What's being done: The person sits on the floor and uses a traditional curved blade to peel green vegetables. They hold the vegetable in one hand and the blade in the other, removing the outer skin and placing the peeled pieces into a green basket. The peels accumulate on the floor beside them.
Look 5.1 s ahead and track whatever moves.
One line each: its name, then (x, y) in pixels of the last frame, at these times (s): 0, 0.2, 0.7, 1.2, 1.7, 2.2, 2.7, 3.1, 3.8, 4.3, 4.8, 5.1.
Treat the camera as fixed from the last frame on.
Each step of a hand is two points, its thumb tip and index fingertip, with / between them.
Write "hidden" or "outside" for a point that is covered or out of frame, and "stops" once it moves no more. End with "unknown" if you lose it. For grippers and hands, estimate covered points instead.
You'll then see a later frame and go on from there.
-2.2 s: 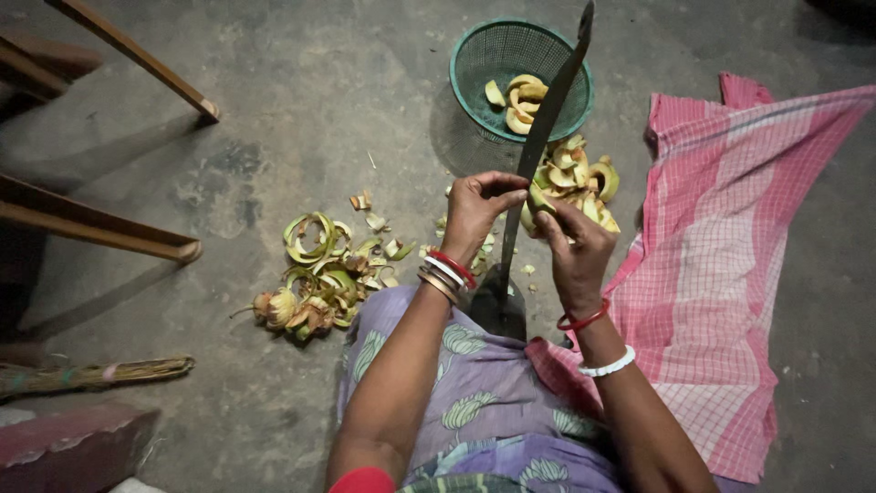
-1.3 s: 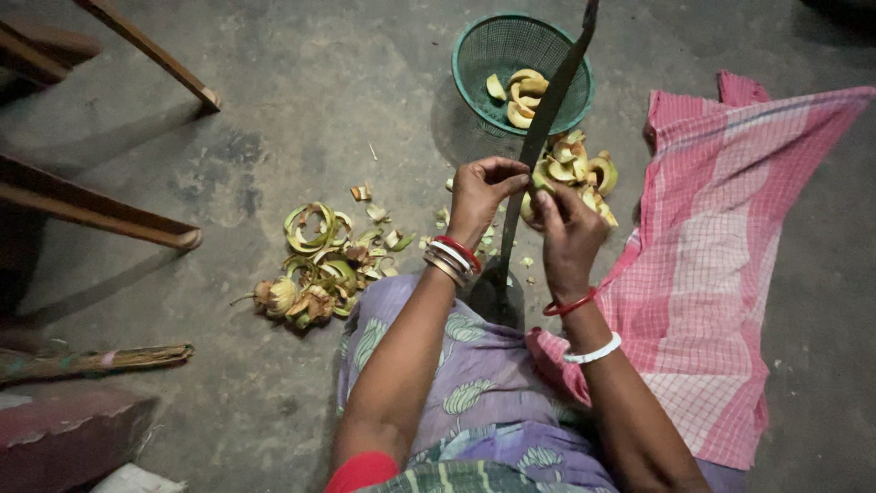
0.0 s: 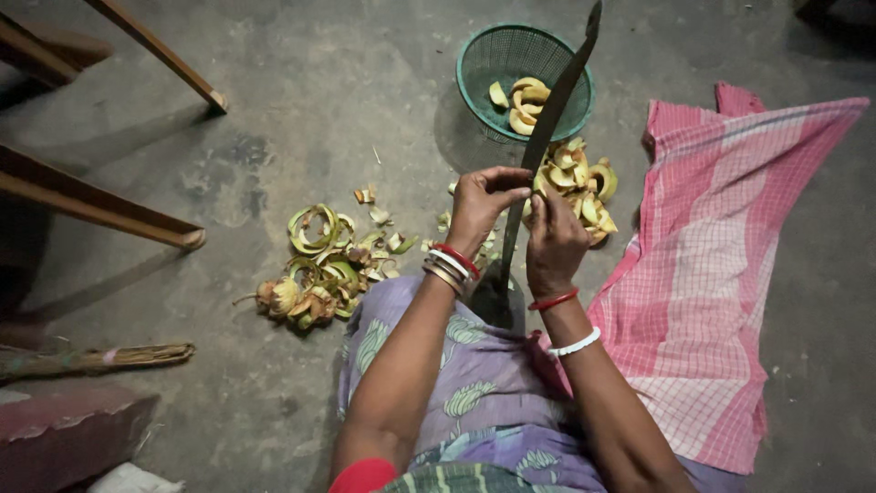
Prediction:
small green vegetable piece: (539, 183) (537, 183) (537, 181) (536, 181) (537, 178) (551, 190) (546, 180) (549, 200) (549, 184) (547, 186) (553, 195) (558, 187)
left hand: (526, 192)/(529, 174) (527, 183)/(529, 173) (525, 186)/(526, 172) (525, 186)/(526, 173) (525, 181)/(527, 172) (519, 187)/(518, 183) (538, 196)/(532, 177) (533, 201)/(540, 190) (527, 181)/(531, 173) (528, 182)/(530, 175) (541, 202)/(544, 185) (540, 200)/(541, 195)
right hand: (537, 198)/(545, 184) (534, 194)/(543, 181) (535, 190)/(543, 178) (533, 193)/(543, 177) (534, 189)/(542, 177) (570, 188)/(552, 182) (556, 202)/(555, 189) (561, 189)/(545, 190) (557, 200)/(551, 182) (554, 199)/(552, 182) (572, 187)/(554, 185) (583, 166)/(558, 178)

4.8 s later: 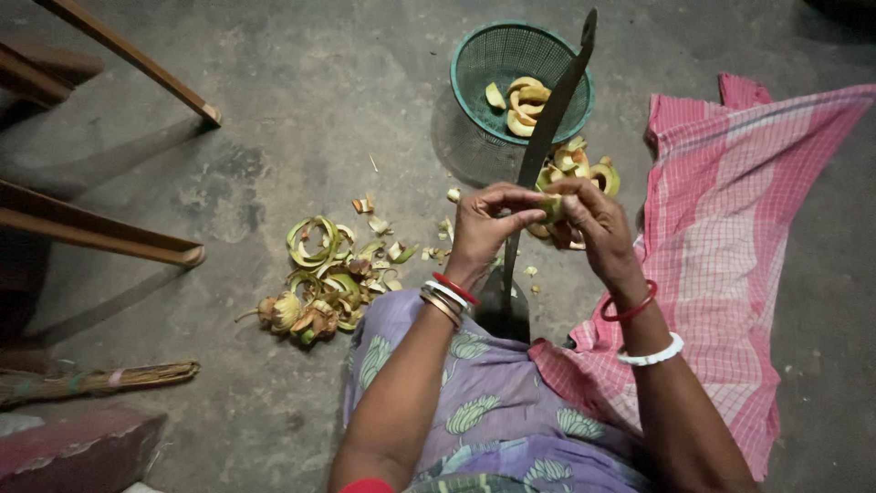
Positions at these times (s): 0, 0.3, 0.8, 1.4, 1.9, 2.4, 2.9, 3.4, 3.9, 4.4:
small green vegetable piece: (552, 208) (557, 199) (546, 191) (547, 187) (546, 188) (546, 184) (545, 180) (546, 186) (552, 179) (554, 190)
left hand: (539, 215)/(542, 198) (539, 212)/(540, 207) (532, 204)/(534, 186) (534, 198)/(536, 186) (531, 200)/(534, 187) (533, 191)/(533, 178) (533, 193)/(533, 177) (535, 199)/(535, 181) stops
right hand: (571, 200)/(553, 197) (582, 177)/(557, 189) (561, 167)/(547, 176) (563, 159)/(551, 173) (568, 161)/(554, 177) (569, 156)/(553, 169) (567, 152)/(553, 169) (566, 158)/(553, 172) (571, 149)/(553, 154) (587, 158)/(559, 170)

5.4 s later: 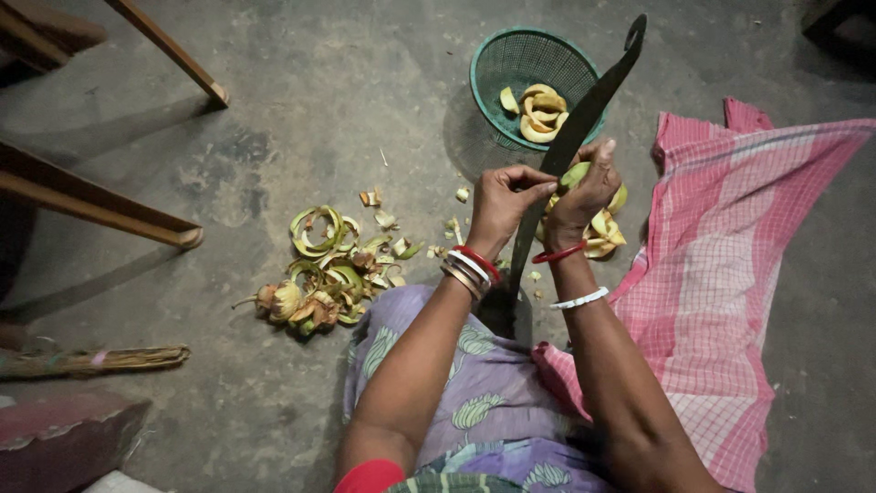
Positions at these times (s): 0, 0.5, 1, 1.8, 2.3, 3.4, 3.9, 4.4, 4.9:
left hand: (552, 187)/(553, 180) (551, 183)/(552, 179) (553, 189)/(556, 179) (559, 208)/(562, 178) (551, 203)/(553, 179) (552, 180)/(549, 166) (553, 183)/(551, 172) (547, 195)/(549, 175) (551, 183)/(552, 176)
right hand: (616, 146)/(576, 167) (611, 150)/(573, 169) (620, 153)/(582, 167) (594, 150)/(573, 166) (577, 150)/(570, 168) (577, 133)/(564, 149) (590, 129)/(570, 153) (590, 138)/(573, 160) (590, 127)/(566, 139)

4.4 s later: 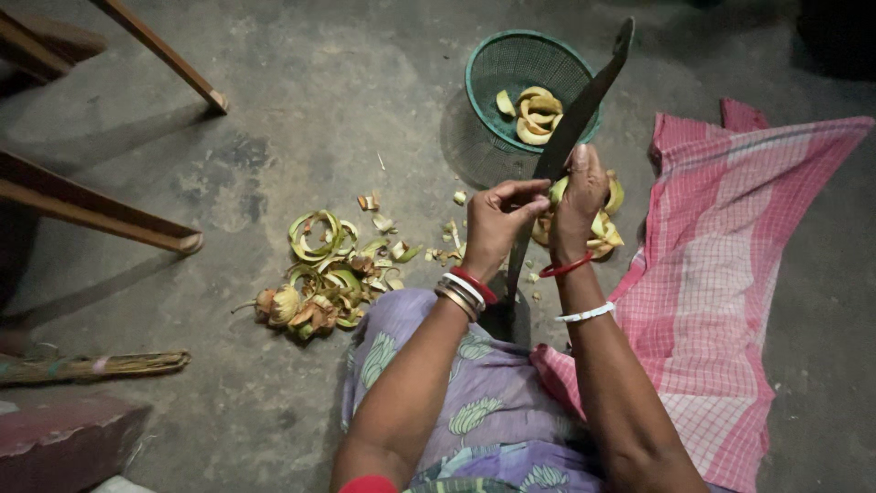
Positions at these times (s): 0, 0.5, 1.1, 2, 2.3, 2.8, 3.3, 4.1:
small green vegetable piece: (558, 189) (561, 181) (560, 179) (562, 177) (565, 185) (560, 200) (566, 205) (569, 201)
right hand: (585, 147)/(568, 168) (586, 135)/(561, 148) (593, 129)/(571, 161) (586, 138)/(572, 158) (605, 141)/(581, 165) (572, 170)/(575, 172) (567, 209)/(565, 199) (569, 199)/(557, 193)

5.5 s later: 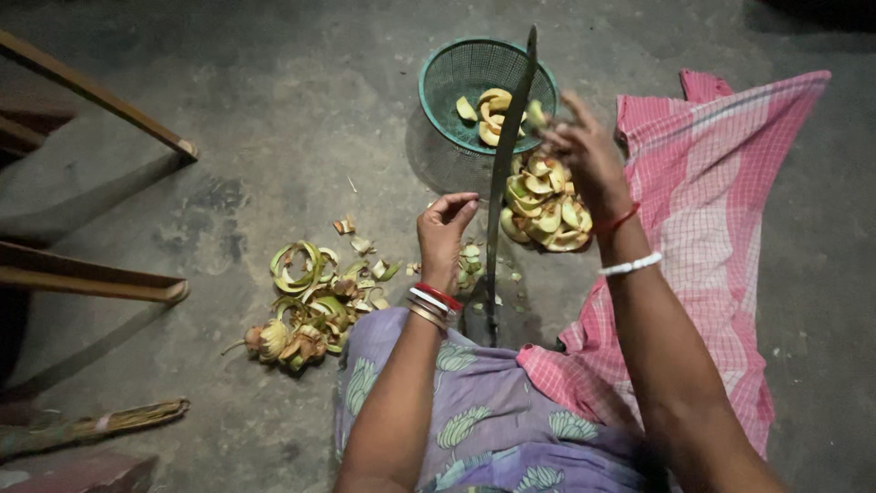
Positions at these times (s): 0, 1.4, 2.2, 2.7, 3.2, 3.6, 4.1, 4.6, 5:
pale yellow curved vegetable slice: hidden (530, 201) (417, 196) (427, 183) (480, 198) (511, 221) (495, 208) stops
green plastic mesh basket: (487, 97) (487, 97) (487, 103) (469, 107) (456, 110) stops
left hand: (474, 204)/(475, 196) (514, 227)/(507, 206) (403, 203)/(401, 198) (412, 190)/(411, 184) (472, 209)/(467, 198) (514, 237)/(503, 222) (500, 224)/(492, 187) (477, 203)/(495, 190) (485, 211)/(496, 194)
right hand: (563, 130)/(565, 101) (547, 189)/(545, 179) (509, 145)/(493, 153) (505, 151)/(499, 158) (547, 188)/(536, 184) (529, 166)/(518, 182) (517, 155)/(510, 178) (522, 154)/(512, 177) (519, 161)/(513, 182)

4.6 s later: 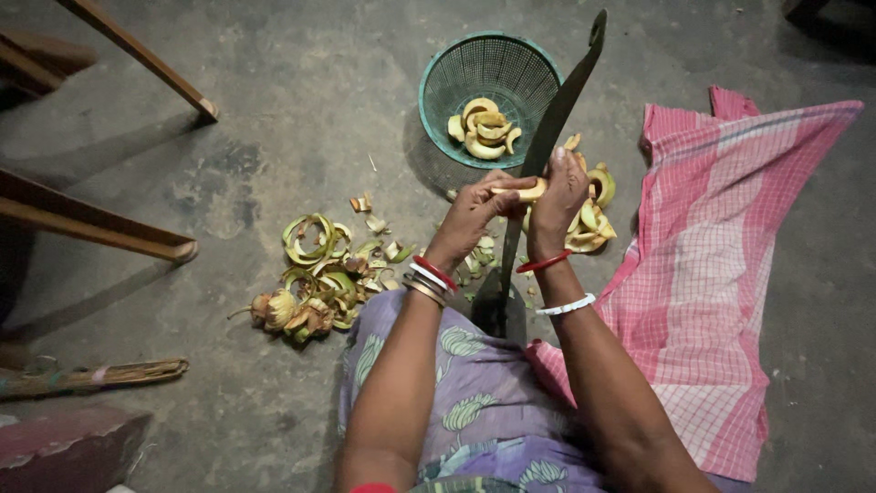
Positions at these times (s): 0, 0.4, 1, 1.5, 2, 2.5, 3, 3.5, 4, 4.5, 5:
pale yellow curved vegetable slice: (524, 192) (525, 198) (526, 195) (531, 195) (522, 199) (533, 196) (523, 201) (527, 205) (527, 208) (532, 209) (535, 202)
left hand: (516, 193)/(534, 182) (521, 203)/(533, 187) (519, 200)/(531, 184) (533, 204)/(533, 182) (521, 198)/(530, 182) (534, 204)/(530, 184) (522, 193)/(534, 182) (531, 192)/(530, 154) (524, 188)/(528, 155) (538, 196)/(529, 154) (539, 192)/(532, 151)
right hand: (564, 149)/(549, 172) (557, 157)/(547, 178) (557, 151)/(547, 175) (556, 149)/(548, 174) (553, 150)/(550, 180) (556, 150)/(553, 175) (559, 155)/(562, 179) (499, 201)/(561, 167) (494, 205)/(552, 168) (506, 208)/(538, 171) (528, 197)/(563, 164)

